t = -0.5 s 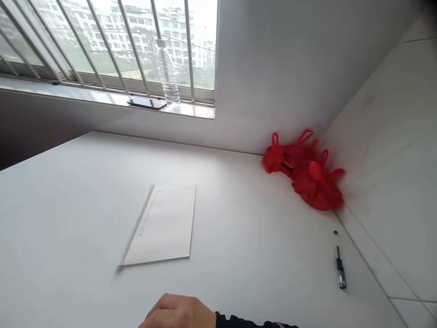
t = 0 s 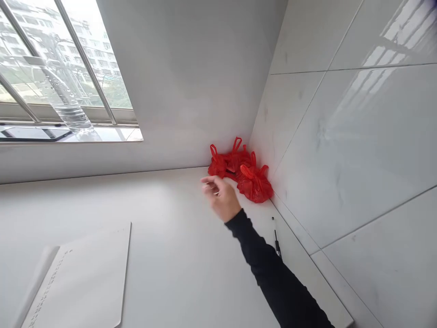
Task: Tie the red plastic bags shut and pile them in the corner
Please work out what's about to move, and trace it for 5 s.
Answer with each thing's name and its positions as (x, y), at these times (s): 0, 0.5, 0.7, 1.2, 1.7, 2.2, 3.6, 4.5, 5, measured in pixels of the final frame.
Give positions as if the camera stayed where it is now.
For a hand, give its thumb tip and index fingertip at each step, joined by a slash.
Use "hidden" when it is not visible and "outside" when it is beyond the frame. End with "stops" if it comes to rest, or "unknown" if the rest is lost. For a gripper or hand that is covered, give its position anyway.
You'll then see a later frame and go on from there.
large knotted red plastic bag: (255, 185) (251, 182) (245, 177) (180, 228) (194, 243) (195, 261) (200, 271) (204, 269) (202, 267)
right hand: (208, 189)/(202, 186) (249, 183)/(252, 177) (246, 174)/(246, 172) (198, 214)/(197, 208) (211, 223)/(212, 207) (215, 227)/(204, 224) (203, 237)/(202, 231) (209, 229)/(206, 232) (209, 230)/(206, 235)

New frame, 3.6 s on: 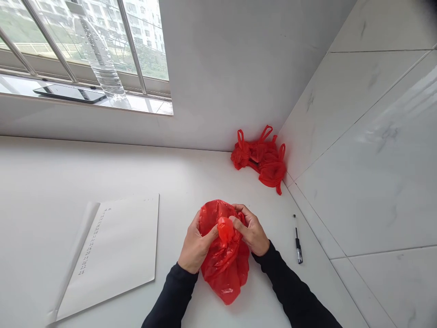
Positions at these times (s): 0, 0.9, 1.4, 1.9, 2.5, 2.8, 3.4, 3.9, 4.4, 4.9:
large knotted red plastic bag: (224, 249) (228, 248) (225, 245) (229, 237) (225, 244) (223, 245) (227, 241) (224, 235) (221, 230) (225, 231)
left hand: (226, 227)/(220, 209) (225, 224)/(224, 217) (218, 218)/(221, 217) (228, 229)/(226, 215) (222, 224)/(218, 211) (218, 225)/(219, 215) (224, 229)/(220, 211) (218, 226)/(218, 207) (218, 228)/(212, 201) (217, 226)/(213, 204)
right hand: (231, 219)/(228, 213) (237, 212)/(231, 214) (236, 213)/(231, 217) (243, 207)/(238, 206) (236, 215)/(229, 212) (234, 217)/(231, 218) (239, 210)/(235, 209) (236, 214)/(233, 207) (233, 220)/(232, 205) (235, 219)/(233, 205)

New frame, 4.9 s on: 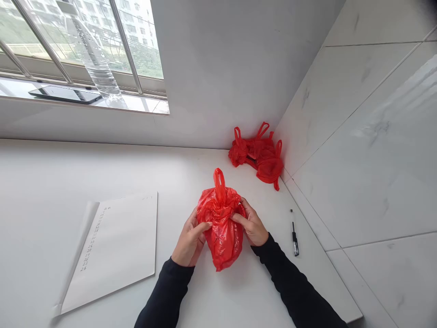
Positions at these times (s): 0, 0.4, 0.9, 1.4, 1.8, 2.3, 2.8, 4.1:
large knotted red plastic bag: (221, 225) (217, 232) (217, 235) (221, 229) (227, 224) (230, 218) (216, 209) (214, 204)
left hand: (213, 220)/(210, 200) (212, 217)/(205, 203) (213, 217)/(209, 203) (215, 215)/(215, 208) (224, 226)/(220, 203) (228, 228)/(221, 199) (208, 216)/(191, 196) (209, 211)/(196, 196)
right hand: (231, 214)/(230, 200) (230, 215)/(225, 210) (231, 210)/(226, 213) (232, 210)/(231, 203) (241, 203)/(242, 200) (244, 202)/(246, 199) (233, 208)/(232, 194) (229, 212)/(229, 201)

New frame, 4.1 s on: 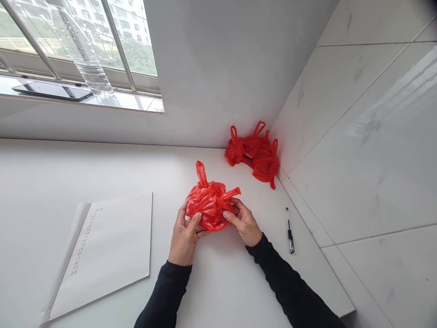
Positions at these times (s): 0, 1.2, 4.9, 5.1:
large knotted red plastic bag: (210, 205) (218, 231) hidden hidden
left hand: (204, 212)/(192, 197) (207, 212)/(206, 204) unknown
right hand: (225, 212)/(224, 202) (228, 209)/(223, 220) (227, 156)/(229, 154) (223, 156)/(227, 153)

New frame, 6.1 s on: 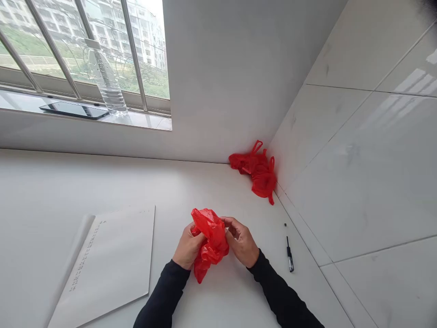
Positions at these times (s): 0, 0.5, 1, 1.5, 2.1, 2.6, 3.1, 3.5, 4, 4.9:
small knotted red plastic bag: (210, 241) (219, 242) (224, 240) (222, 240) (222, 238) (221, 225) (222, 229) (219, 228) (218, 228) (220, 238)
right hand: (225, 228)/(218, 221) (228, 227)/(227, 223) (232, 224)/(229, 227) (232, 224)/(227, 223) (233, 225)/(231, 221) (237, 220)/(230, 213) (233, 225)/(232, 214) (229, 228)/(228, 215) (229, 229)/(229, 220) (233, 223)/(226, 227)

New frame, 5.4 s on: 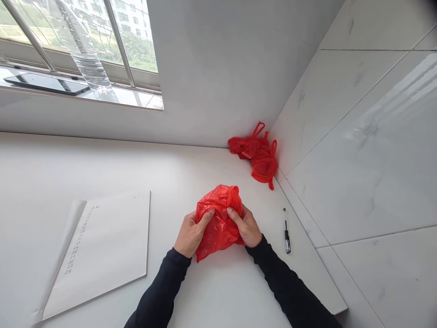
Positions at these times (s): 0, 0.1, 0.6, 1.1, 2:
small knotted red plastic bag: (218, 220) (217, 221) (218, 216) (226, 207) (211, 212)
left hand: (214, 209)/(215, 219) (214, 209)/(214, 219) (218, 217)/(216, 210) (222, 222)/(220, 205) (204, 205)/(196, 193)
right hand: (230, 208)/(223, 205) (228, 210)/(222, 207) (226, 213)/(223, 202) (235, 205)/(233, 196) (229, 212)/(222, 205)

